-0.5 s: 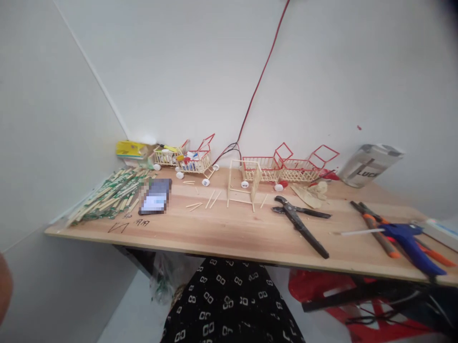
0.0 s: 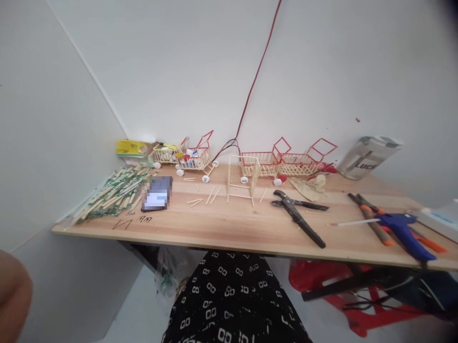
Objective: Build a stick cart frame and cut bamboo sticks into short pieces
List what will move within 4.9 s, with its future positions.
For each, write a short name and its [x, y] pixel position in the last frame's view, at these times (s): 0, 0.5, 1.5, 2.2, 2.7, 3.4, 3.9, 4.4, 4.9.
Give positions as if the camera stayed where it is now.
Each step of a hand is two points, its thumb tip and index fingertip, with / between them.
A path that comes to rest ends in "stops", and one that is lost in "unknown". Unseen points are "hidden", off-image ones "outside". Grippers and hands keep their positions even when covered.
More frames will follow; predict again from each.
clear and green plastic wrappers: hidden [182, 237] [173, 209] [175, 210] [236, 222] [263, 233] [266, 230] [265, 234] [245, 227]
pair of bamboo chopsticks: hidden hidden hidden hidden hidden hidden hidden [126, 178] [240, 209]
pair of bamboo chopsticks: hidden hidden hidden hidden hidden hidden hidden [122, 178] [230, 213]
pair of bamboo chopsticks: hidden hidden hidden hidden hidden hidden hidden [118, 178] [223, 211]

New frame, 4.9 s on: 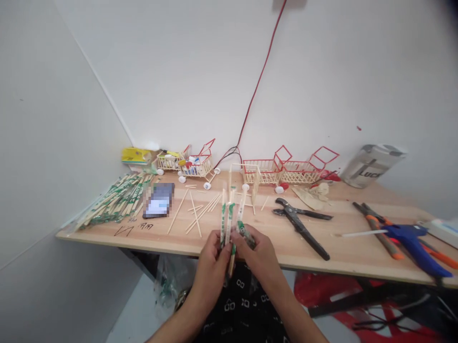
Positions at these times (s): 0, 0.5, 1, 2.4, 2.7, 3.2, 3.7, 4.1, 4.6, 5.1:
clear and green plastic wrappers: [245, 236] [250, 265] [249, 262] [262, 260] [272, 260] [262, 253] [257, 262] [254, 273] [260, 262] [244, 261]
pair of bamboo chopsticks: [240, 217] [236, 253] [236, 258] [188, 210] [193, 215] stops
pair of bamboo chopsticks: [230, 221] [202, 200] [213, 216] [183, 169] [183, 170] [238, 229] [234, 240] [238, 247] [249, 259] [185, 204]
pair of bamboo chopsticks: [223, 219] [199, 198] [211, 214] [181, 169] [181, 170] [235, 229] [208, 198] [221, 213] [217, 214] [162, 167]
left hand: [233, 239]/[231, 238] [220, 209]/[222, 213] [234, 231]/[232, 243] [191, 185]/[182, 184] [195, 182]/[191, 187] [251, 231]/[259, 234] [223, 198]/[228, 204] [237, 222]/[239, 234] [241, 226]/[242, 231] [181, 176]/[175, 182]
right hand: [235, 231]/[231, 234] [234, 250]/[230, 267] [234, 253]/[233, 272] [255, 261]/[254, 273] [259, 260]/[260, 256] [245, 251]/[243, 251] [242, 259]/[242, 274] [241, 264]/[240, 284] [245, 255]/[246, 273] [243, 266]/[241, 281]

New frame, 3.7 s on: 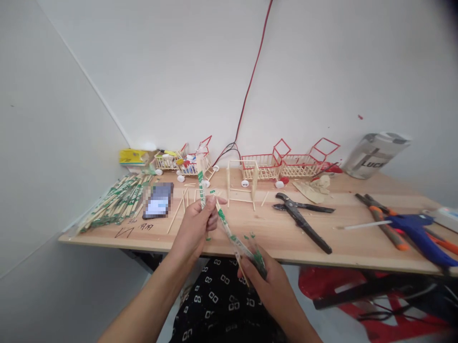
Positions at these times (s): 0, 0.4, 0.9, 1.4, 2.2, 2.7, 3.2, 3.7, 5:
clear and green plastic wrappers: [256, 259] [253, 270] [260, 259] [244, 258] [269, 247] [250, 268] [256, 261] [272, 253] [274, 256]
pair of bamboo chopsticks: [231, 238] [236, 244] [247, 257] [182, 203] [208, 207] stops
pair of bamboo chopsticks: [203, 196] [218, 211] [213, 212] [157, 167] [233, 225] [226, 233] [237, 240] [244, 258] [198, 207]
left hand: [219, 196]/[225, 202] [235, 220]/[237, 231] [238, 223]/[240, 228] [178, 175]/[172, 182] [241, 219]/[258, 224] [217, 196]/[221, 211] [231, 221]/[239, 233] [234, 218]/[239, 228] [155, 179]/[152, 184]
right hand: [241, 257]/[242, 271] [240, 262]/[240, 281] [244, 253]/[246, 271] [243, 264]/[241, 278] [255, 242]/[253, 262] [242, 265]/[241, 284] [248, 261]/[250, 278] [259, 241]/[246, 251] [258, 250]/[263, 264]

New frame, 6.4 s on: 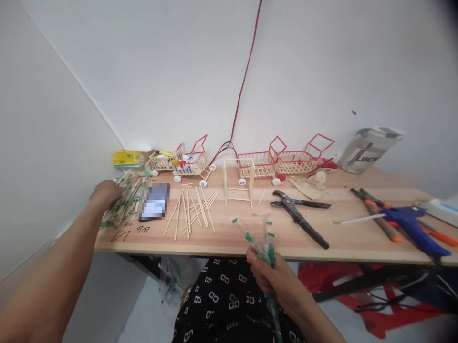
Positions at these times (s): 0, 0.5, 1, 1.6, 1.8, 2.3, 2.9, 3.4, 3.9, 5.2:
clear and green plastic wrappers: [267, 255] [268, 255] [262, 259] [246, 270] [251, 275] [267, 252] [254, 258] [277, 256] [254, 265] [257, 262]
pair of bamboo chopsticks: hidden [167, 206] [236, 239] [224, 238] [237, 248] [247, 244] [192, 205] [201, 206] hidden hidden
pair of bamboo chopsticks: hidden [161, 205] [224, 234] [206, 211] [222, 235] [241, 238] [152, 179] [177, 194] [232, 229] [207, 211]
right hand: [248, 251]/[252, 265] [255, 241]/[241, 252] [246, 254]/[244, 261] [240, 269]/[238, 286] [242, 270]/[245, 290] [252, 247]/[249, 265] [253, 268]/[251, 276] [257, 247]/[256, 251] [243, 263]/[239, 285] [243, 261]/[253, 285]

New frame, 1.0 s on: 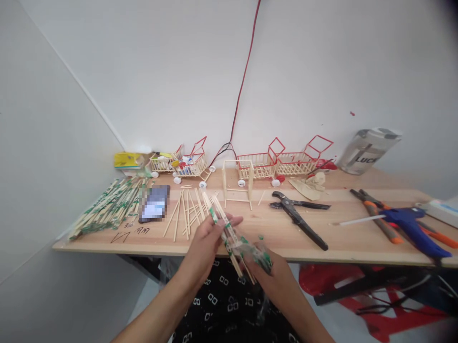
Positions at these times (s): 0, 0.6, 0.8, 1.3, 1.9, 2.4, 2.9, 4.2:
clear and green plastic wrappers: [260, 259] [245, 271] [250, 275] [265, 252] [253, 259] [275, 257] [253, 266] [255, 263]
pair of bamboo chopsticks: [235, 240] [222, 239] [235, 249] [246, 244] [191, 206] [200, 207] hidden hidden
pair of bamboo chopsticks: [223, 234] [205, 212] [221, 235] [240, 238] [152, 180] [176, 195] [231, 229] [206, 212]
left hand: [230, 219]/[232, 220] [215, 203]/[220, 209] [225, 213]/[231, 224] [252, 240]/[256, 254] [181, 180]/[178, 188] [189, 184]/[188, 186] [228, 201]/[234, 212] [198, 186]/[198, 191]
right hand: [244, 255]/[243, 262] [238, 270]/[237, 287] [240, 270]/[244, 291] [251, 248]/[248, 265] [252, 269]/[250, 276] [255, 248]/[255, 252] [241, 264]/[238, 286] [241, 262]/[251, 286]

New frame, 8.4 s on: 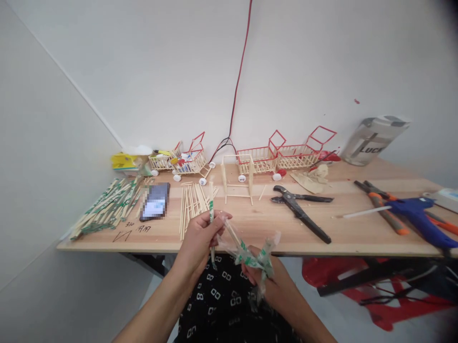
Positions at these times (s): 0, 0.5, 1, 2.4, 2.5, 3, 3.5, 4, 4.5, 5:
clear and green plastic wrappers: [260, 265] [282, 255] [284, 246] [267, 252] [263, 254] [269, 257] [271, 258] [266, 257] [282, 251] [271, 254]
pair of bamboo chopsticks: [239, 244] [179, 188] [191, 206] hidden hidden hidden hidden hidden hidden hidden
pair of bamboo chopsticks: [212, 223] [155, 182] [171, 184] [246, 254] [249, 254] [186, 201] [195, 205] hidden hidden hidden
wrapped bamboo chopsticks: hidden hidden hidden hidden hidden hidden hidden hidden [121, 183] [242, 242]
left hand: [228, 215]/[229, 218] [173, 169]/[167, 175] [182, 171]/[183, 174] [235, 210]/[241, 217] [236, 209]/[241, 217] [182, 171]/[180, 179] [155, 181]/[153, 184] unknown
right hand: [245, 259]/[250, 278] [262, 251]/[260, 263] [268, 241]/[261, 244] [249, 247]/[237, 258] [248, 249]/[238, 262] [252, 251]/[243, 259] [254, 249]/[251, 269] [250, 250]/[247, 269] [261, 241]/[253, 251] [250, 246]/[247, 252]

